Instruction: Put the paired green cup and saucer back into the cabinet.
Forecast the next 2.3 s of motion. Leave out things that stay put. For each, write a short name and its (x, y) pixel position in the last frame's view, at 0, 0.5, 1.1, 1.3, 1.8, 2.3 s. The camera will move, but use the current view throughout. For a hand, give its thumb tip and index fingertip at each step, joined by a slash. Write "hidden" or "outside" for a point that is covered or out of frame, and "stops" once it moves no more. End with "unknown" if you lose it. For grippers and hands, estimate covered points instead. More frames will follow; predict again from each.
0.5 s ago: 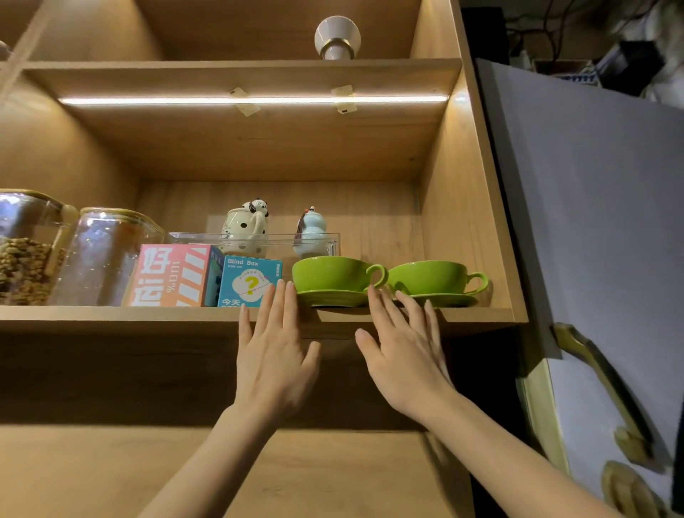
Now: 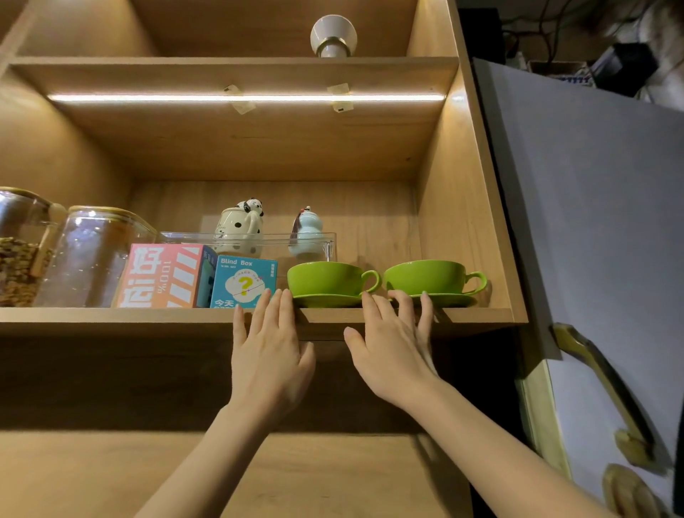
left hand: (311, 325)/(285, 275) (305, 323)/(288, 277) (315, 334)/(299, 277) (318, 334)/(296, 278) (430, 320)/(401, 278) (429, 331)/(405, 277)
right hand: (347, 317)/(363, 281) (341, 326)/(351, 277) (343, 322)/(355, 283) (345, 321)/(355, 277) (437, 326)/(435, 270) (442, 326)/(434, 276)

